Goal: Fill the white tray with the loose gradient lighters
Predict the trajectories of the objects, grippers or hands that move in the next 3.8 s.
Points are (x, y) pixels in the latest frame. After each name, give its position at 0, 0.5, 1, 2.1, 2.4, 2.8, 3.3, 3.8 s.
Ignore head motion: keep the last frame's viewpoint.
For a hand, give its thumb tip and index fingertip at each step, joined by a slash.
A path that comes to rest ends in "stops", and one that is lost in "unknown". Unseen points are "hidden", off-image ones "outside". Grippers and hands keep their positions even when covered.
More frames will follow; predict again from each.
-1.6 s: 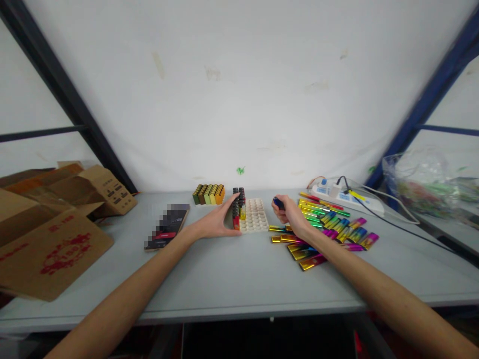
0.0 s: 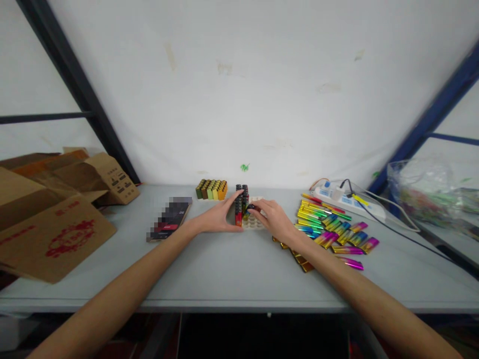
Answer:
green and gold gradient lighter: hidden hidden hidden (300, 210) (287, 198) (277, 205) (277, 200) (279, 207)
right hand: (248, 212)/(246, 210) (248, 212)/(247, 211) (249, 216)/(251, 217) (298, 213)/(298, 212) (284, 199)/(281, 192) (272, 204)/(275, 204) (270, 200)/(271, 210) (270, 204)/(278, 214)

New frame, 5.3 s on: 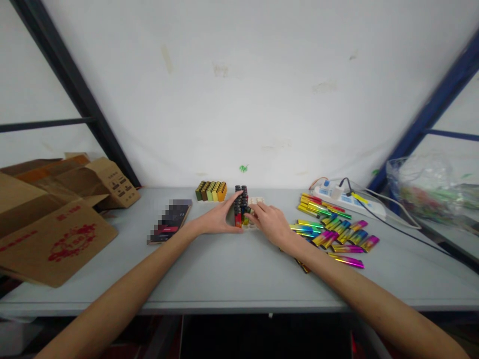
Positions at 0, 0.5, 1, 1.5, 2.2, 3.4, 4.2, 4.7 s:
red and gold gradient lighter: hidden hidden hidden (297, 203) (278, 196) (278, 206) (259, 215) (249, 220)
right hand: (247, 216)/(249, 209) (259, 210)/(261, 209) (301, 204)/(300, 205) (298, 204)/(297, 206) (279, 199)/(274, 197) (268, 204)/(277, 217) (256, 213)/(256, 212) (249, 222)/(247, 219)

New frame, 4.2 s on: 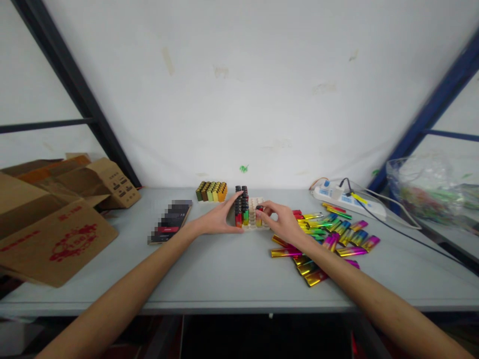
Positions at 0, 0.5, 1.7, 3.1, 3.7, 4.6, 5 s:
red and gold gradient lighter: (260, 215) (249, 220) stops
magenta and gold gradient lighter: hidden hidden hidden (287, 219) (275, 197) (275, 201) (277, 204)
right hand: (257, 213)/(257, 212) (249, 222)/(247, 219) (246, 221)/(249, 218) (289, 227)/(284, 224) (278, 199)/(276, 197) (265, 196)/(271, 209) (268, 201)/(275, 212)

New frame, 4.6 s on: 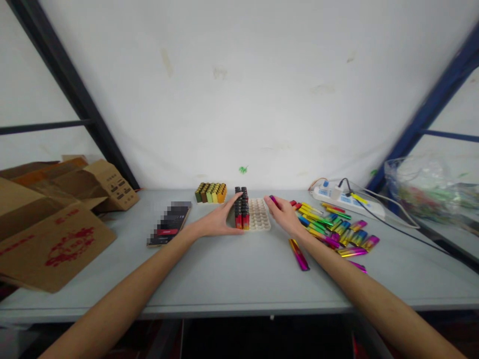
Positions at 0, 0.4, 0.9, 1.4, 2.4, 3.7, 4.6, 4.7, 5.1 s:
magenta and gold gradient lighter: (275, 201) (277, 205) (263, 203) (251, 195) stops
magenta and gold gradient lighter: hidden hidden hidden hidden (284, 216) (281, 205) (286, 206) (284, 206) (268, 205)
right hand: (264, 197)/(271, 210) (268, 201)/(275, 212) (257, 199)/(259, 200) (248, 192)/(250, 193) (270, 203)/(267, 200) (276, 199)/(278, 209) (275, 202)/(284, 214) (272, 202)/(279, 212) (264, 202)/(264, 202)

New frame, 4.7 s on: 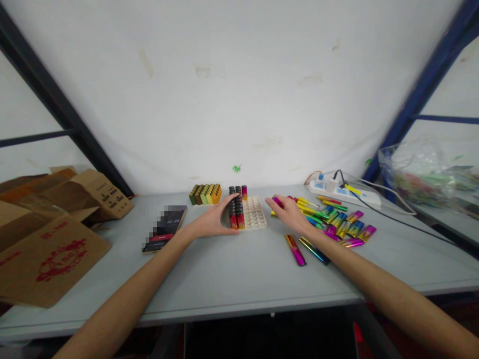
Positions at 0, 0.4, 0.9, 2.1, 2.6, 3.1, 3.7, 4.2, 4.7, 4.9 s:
magenta and gold gradient lighter: (278, 203) (261, 203) (246, 197) (245, 195) (245, 195) (245, 195) (245, 195) (245, 195) hidden hidden
blue and gold gradient lighter: hidden hidden hidden (280, 213) (275, 202) (277, 201) (279, 203) (262, 208) (246, 200) (245, 200)
right hand: (267, 200)/(275, 210) (258, 200)/(258, 200) (245, 193)/(246, 195) (280, 216)/(281, 213) (270, 201)/(274, 203) (268, 199)/(275, 209) (268, 202)/(276, 211) (258, 202)/(260, 205) (244, 195)/(244, 196) (243, 197)/(244, 198)

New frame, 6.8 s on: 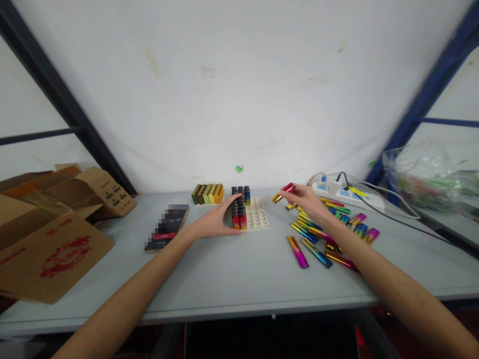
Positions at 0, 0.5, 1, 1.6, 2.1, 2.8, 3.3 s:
red and gold gradient lighter: (283, 192) (279, 199) (285, 202) (282, 199) (253, 199) (248, 200) (248, 201)
right hand: (279, 193)/(279, 196) (277, 197)/(271, 199) (280, 192)/(289, 208) (279, 189)/(273, 202) (250, 193)/(251, 194) (247, 200)/(248, 200) (284, 200)/(278, 198)

